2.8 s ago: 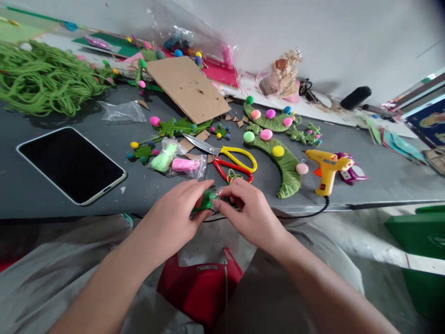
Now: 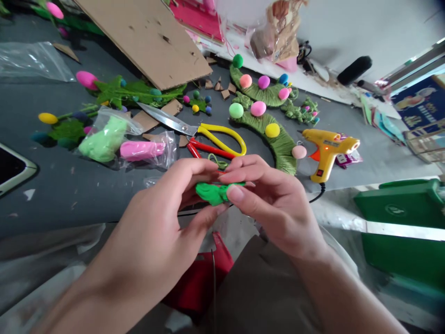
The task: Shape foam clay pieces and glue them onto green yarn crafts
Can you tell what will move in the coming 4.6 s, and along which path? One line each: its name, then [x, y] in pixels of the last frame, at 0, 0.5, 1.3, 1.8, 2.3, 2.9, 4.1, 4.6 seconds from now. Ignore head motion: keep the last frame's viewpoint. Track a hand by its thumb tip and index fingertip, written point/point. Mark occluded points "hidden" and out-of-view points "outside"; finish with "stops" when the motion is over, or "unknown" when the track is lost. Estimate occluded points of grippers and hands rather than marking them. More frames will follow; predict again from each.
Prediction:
piece of green foam clay: [214, 193] [220, 181] [216, 197] [208, 200] [213, 190] [212, 195] [211, 192] [213, 195]
bag of dark green clay: [185, 180] [183, 160] stops
left hand: [221, 201]/[216, 170] [213, 188]/[232, 134] [228, 199]/[227, 174] [209, 191]/[203, 177] [212, 194]/[211, 180] [236, 222]/[218, 183] [228, 220]/[207, 160] [220, 197]/[214, 185]
right hand: [224, 192]/[223, 184] [215, 187]/[218, 170] [206, 212]/[215, 190] [205, 218]/[201, 196] [228, 176]/[228, 168] [223, 181]/[231, 178] [199, 211]/[203, 175] [215, 197]/[215, 200]

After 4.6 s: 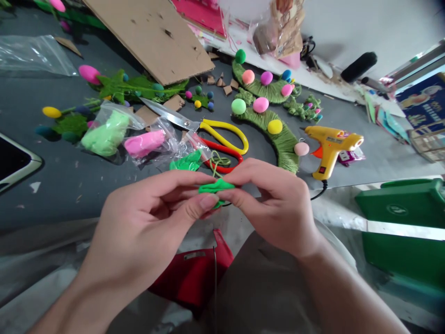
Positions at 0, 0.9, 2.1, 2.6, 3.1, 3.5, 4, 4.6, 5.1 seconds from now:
piece of green foam clay: [216, 188] [216, 185] [210, 190] [228, 167] [211, 188] [219, 171] [208, 191] [212, 185] [216, 185]
left hand: [223, 191]/[217, 179] [228, 211]/[220, 171] [224, 201]/[203, 169] [219, 190]/[206, 170] [223, 194]/[204, 155] [219, 190]/[205, 167] [223, 200]/[208, 159] [224, 211]/[205, 155] [214, 196]/[201, 156]
right hand: [218, 191]/[217, 194] [212, 201]/[207, 165] [207, 191]/[206, 175] [253, 151]/[258, 143] [210, 189]/[210, 175] [245, 154]/[251, 139] [208, 191]/[208, 182] [217, 194]/[219, 156] [230, 167]/[233, 159]

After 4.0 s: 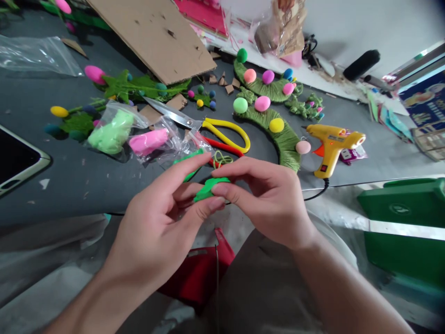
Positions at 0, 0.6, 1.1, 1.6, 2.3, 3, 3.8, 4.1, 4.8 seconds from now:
piece of green foam clay: [211, 188] [215, 182] [219, 182] [211, 191] [208, 179] [210, 181] [195, 175] [173, 168] [182, 171]
loose strand of green yarn: [222, 161] [222, 161] [222, 161] [222, 161] [222, 161] [222, 161] [212, 177] [207, 185] [239, 96]
left hand: [226, 197]/[211, 157] [226, 208]/[208, 153] [217, 193]/[204, 154] [222, 201]/[204, 155] [215, 198]/[208, 160] [216, 195]/[210, 169] [224, 187]/[213, 160] [202, 178]/[182, 145] [200, 196]/[182, 145]
right hand: [211, 188]/[211, 179] [220, 190]/[221, 153] [233, 164]/[235, 157] [211, 202]/[204, 184] [237, 166]/[236, 145] [237, 187]/[237, 179] [213, 182]/[194, 173] [207, 187]/[199, 175] [245, 126]/[242, 75]

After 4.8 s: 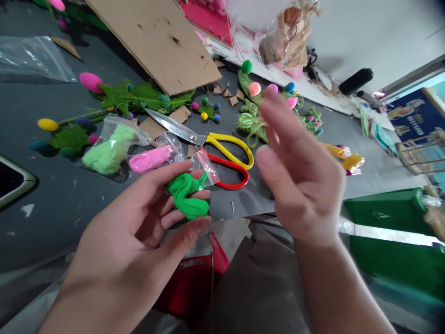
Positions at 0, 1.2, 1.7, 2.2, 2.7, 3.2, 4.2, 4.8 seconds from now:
piece of green foam clay: [188, 198] [212, 215] [209, 211] [223, 187] [213, 205] [227, 191] [220, 204] [220, 202]
loose strand of green yarn: [253, 125] [243, 134] stops
left hand: [206, 224]/[189, 169] [239, 225]/[216, 193] [215, 203]/[211, 206] unknown
right hand: [258, 156]/[260, 108] [215, 220]/[212, 214] [214, 231]/[204, 204] [249, 177]/[253, 169] [216, 218]/[211, 197] [252, 174]/[255, 169] [231, 186]/[232, 184] [212, 222]/[217, 174]

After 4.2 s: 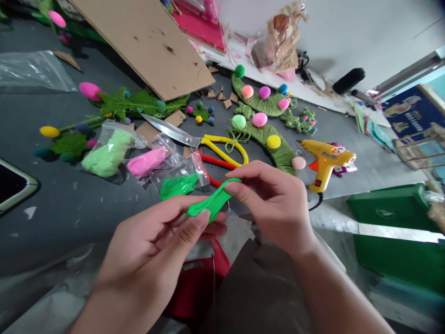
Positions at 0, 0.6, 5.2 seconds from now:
left hand: [214, 212]/[211, 203] [230, 223]/[225, 192] [197, 121]/[244, 106]
right hand: [224, 185]/[225, 183] [206, 220]/[209, 173] [167, 230]/[144, 140]

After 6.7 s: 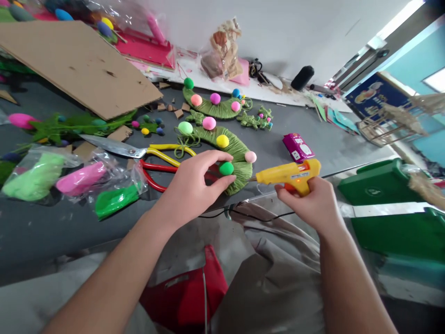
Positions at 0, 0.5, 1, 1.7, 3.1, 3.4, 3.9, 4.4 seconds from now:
piece of green foam clay: [227, 169] [225, 168] [224, 171] [238, 183] [244, 184] stops
yellow hot glue gun: [293, 175] [280, 181] [281, 180] [309, 173] [290, 148] [286, 146] stops
left hand: [236, 176]/[237, 163] [230, 178]/[234, 163] [229, 181]/[234, 165] [240, 193]/[244, 178] [246, 188]/[249, 182] [231, 183]/[237, 174] [107, 190]/[124, 170] [49, 219]/[63, 194]
right hand: [278, 188]/[288, 192] [276, 195]/[281, 198] [276, 194]/[287, 202] [284, 185]/[302, 190] [277, 157]/[282, 162] [292, 159]/[304, 153] [261, 157]/[262, 170] [227, 159]/[233, 130]

